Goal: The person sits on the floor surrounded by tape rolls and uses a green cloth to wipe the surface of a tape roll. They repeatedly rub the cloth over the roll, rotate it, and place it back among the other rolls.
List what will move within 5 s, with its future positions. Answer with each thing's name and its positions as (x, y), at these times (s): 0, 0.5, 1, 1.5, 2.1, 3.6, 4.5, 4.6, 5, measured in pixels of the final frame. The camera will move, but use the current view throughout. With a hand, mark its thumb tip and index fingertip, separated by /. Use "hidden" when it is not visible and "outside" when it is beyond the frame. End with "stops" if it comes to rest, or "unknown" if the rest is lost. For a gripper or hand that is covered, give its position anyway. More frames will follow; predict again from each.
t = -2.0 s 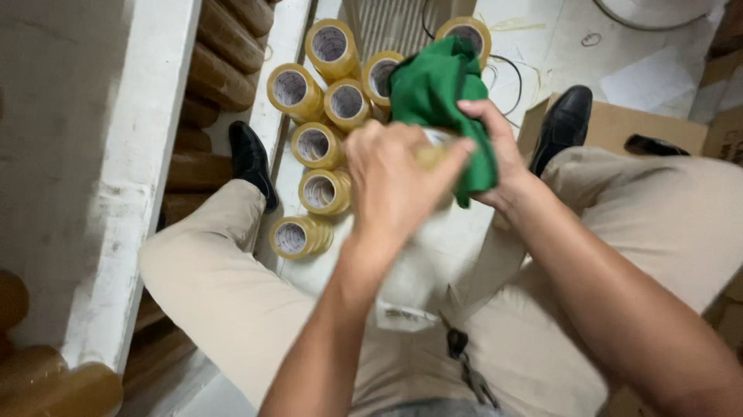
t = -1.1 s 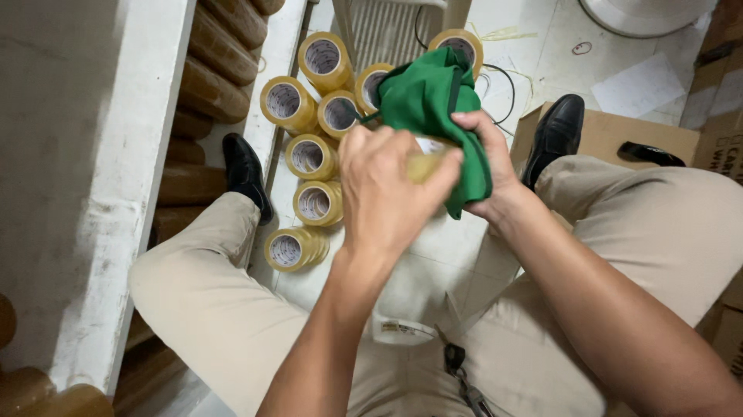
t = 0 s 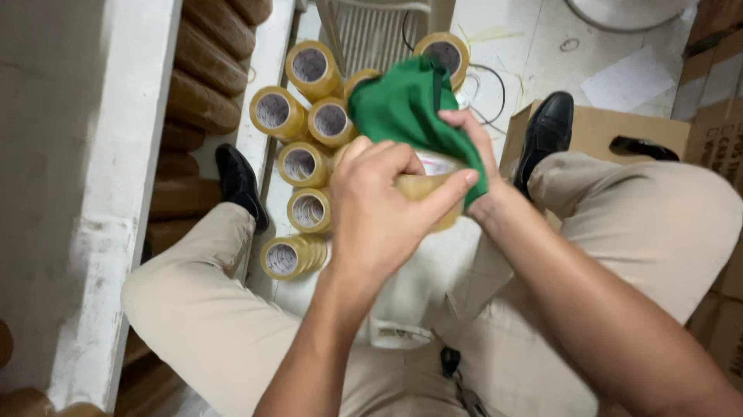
green cloth: (412, 110) (383, 110) (408, 106) (396, 105) (407, 107) (419, 109) (418, 106) (417, 106) (408, 106)
roll of clear yellowish tape: (424, 191) (417, 188) (428, 195) (404, 167) (383, 167) (401, 162) (408, 164) (419, 178) (405, 165)
left hand: (471, 176)/(414, 195) (406, 159)/(389, 172) (462, 180)/(421, 192) (382, 131)/(373, 148) (416, 142)/(370, 154) (447, 141)/(399, 154) (459, 141)/(403, 156) (463, 157)/(410, 174) (413, 125)/(386, 162)
right hand: (441, 114)/(420, 118) (438, 120)/(398, 127) (446, 116)/(422, 117) (444, 112)/(406, 127) (431, 121)/(395, 122) (431, 116)/(403, 119) (434, 118)/(409, 123) (439, 114)/(410, 119) (440, 115)/(404, 130)

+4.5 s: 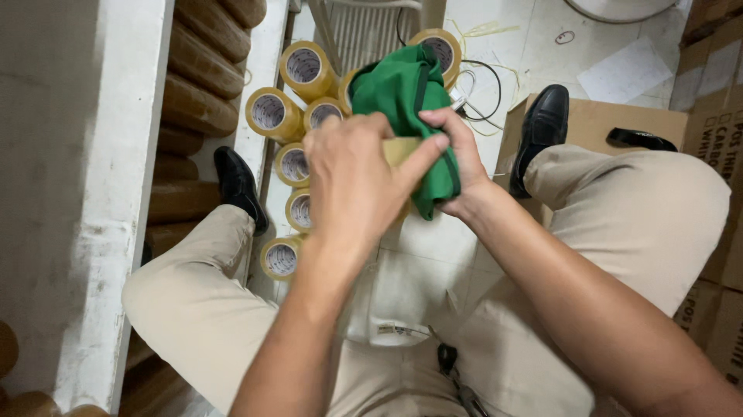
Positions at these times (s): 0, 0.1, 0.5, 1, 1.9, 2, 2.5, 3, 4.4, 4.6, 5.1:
green cloth: (406, 104) (406, 104) (396, 104) (411, 104) (402, 99) (396, 100) (407, 95) (410, 101) (386, 159) (379, 167) (369, 167)
roll of clear yellowish tape: (397, 162) (408, 176) (394, 163) (400, 180) (390, 166) (397, 170) (387, 170) (390, 182) (255, 171) (254, 174) (279, 172)
left hand: (445, 138)/(391, 154) (448, 154)/(397, 172) (398, 123)/(374, 161) (419, 145)/(394, 174) (389, 131)/(378, 168) (395, 139)/(379, 170) (409, 136)/(381, 168) (408, 135)/(384, 176) (264, 179)/(255, 178) (262, 184)/(254, 187) (294, 187)/(284, 189)
right hand: (423, 115)/(399, 121) (428, 112)/(399, 117) (428, 112)/(394, 128) (417, 100)/(399, 116) (414, 110)/(394, 125) (426, 105)/(399, 121) (413, 117)/(401, 129) (413, 110)/(402, 119) (377, 179)/(389, 163) (374, 197)/(383, 171) (370, 209)/(381, 171)

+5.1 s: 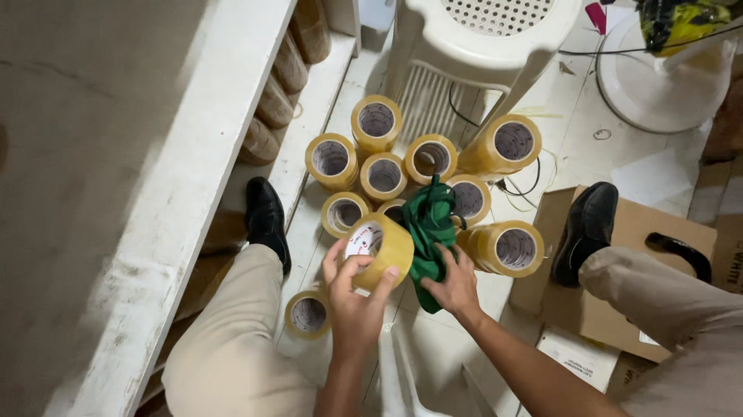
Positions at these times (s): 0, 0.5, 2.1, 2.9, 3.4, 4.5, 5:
green cloth: (427, 237) (429, 227) hidden (415, 243) (413, 239) (493, 340) (457, 289)
roll of clear yellowish tape: (377, 251) (392, 260) outside hidden hidden hidden hidden
left hand: (392, 272)/(379, 271) (416, 284)/(403, 281) outside (418, 279)/(374, 273) (438, 287)/(424, 263) (498, 350)/(483, 310) (451, 294)/(433, 245)
right hand: (423, 282)/(438, 243) (420, 238)/(401, 239) (437, 195)/(437, 180) (436, 273)/(461, 251) (423, 261)/(435, 267) (491, 332)/(474, 304) (447, 309)/(451, 244)

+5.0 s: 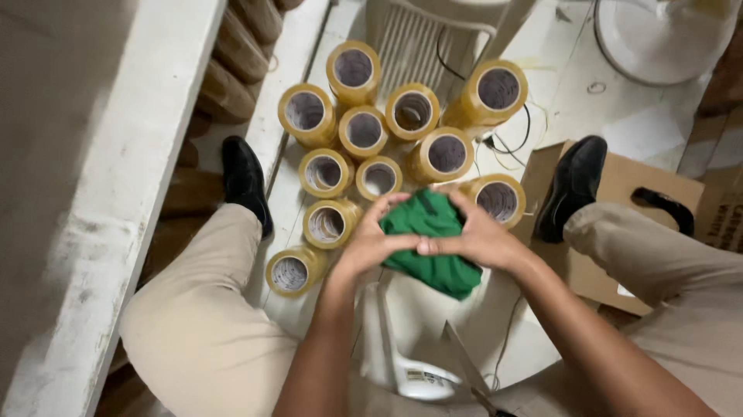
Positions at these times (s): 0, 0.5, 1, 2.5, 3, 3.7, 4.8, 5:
green cloth: (430, 241) (435, 219) (483, 207) (488, 246) (527, 223) (518, 254) (501, 234) (521, 182)
roll of clear yellowish tape: (418, 228) (418, 228) (418, 228) (439, 271) (464, 268) (447, 278) (451, 283) (477, 267)
left hand: (422, 245)/(406, 196) (436, 224)/(413, 193) (431, 214)/(405, 193) (443, 274)/(443, 262) (465, 290)/(466, 293) (446, 282)/(450, 266) (439, 283)/(440, 283) (506, 311)/(476, 301)
right hand: (416, 259)/(424, 194) (429, 225)/(445, 182) (455, 206)/(489, 187) (465, 289)/(503, 187) (501, 254)/(535, 160) (500, 316)/(582, 163) (490, 305)/(526, 191) (518, 211)/(496, 164)

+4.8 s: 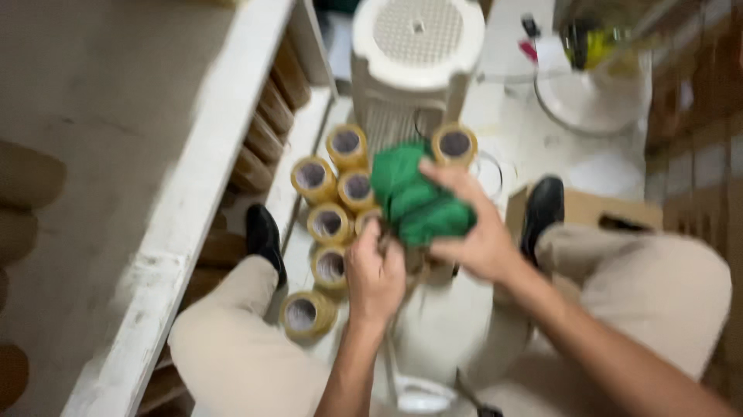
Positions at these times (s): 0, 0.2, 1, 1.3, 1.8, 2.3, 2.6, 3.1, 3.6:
green cloth: (418, 197) (440, 177) (442, 178) (426, 201) (435, 192) (435, 191) (425, 199) (424, 191) (424, 203)
roll of clear yellowish tape: (406, 253) (418, 232) (415, 232) (411, 246) (423, 243) (428, 242) (421, 248) (447, 241) (424, 252)
left hand: (389, 240)/(393, 244) (428, 245)/(413, 246) (428, 254)/(424, 234) (423, 259)/(418, 240) (459, 270)/(427, 242) (472, 276)/(441, 248) (464, 277)/(436, 251) (491, 290)/(464, 259) (468, 283)/(435, 256)
right hand: (422, 248)/(426, 168) (437, 191)/(427, 170) (431, 201)/(430, 171) (425, 247)/(423, 173) (426, 210)/(422, 166) (420, 209)/(416, 177) (415, 225)/(408, 186) (441, 189)/(425, 204) (415, 244)/(407, 184)

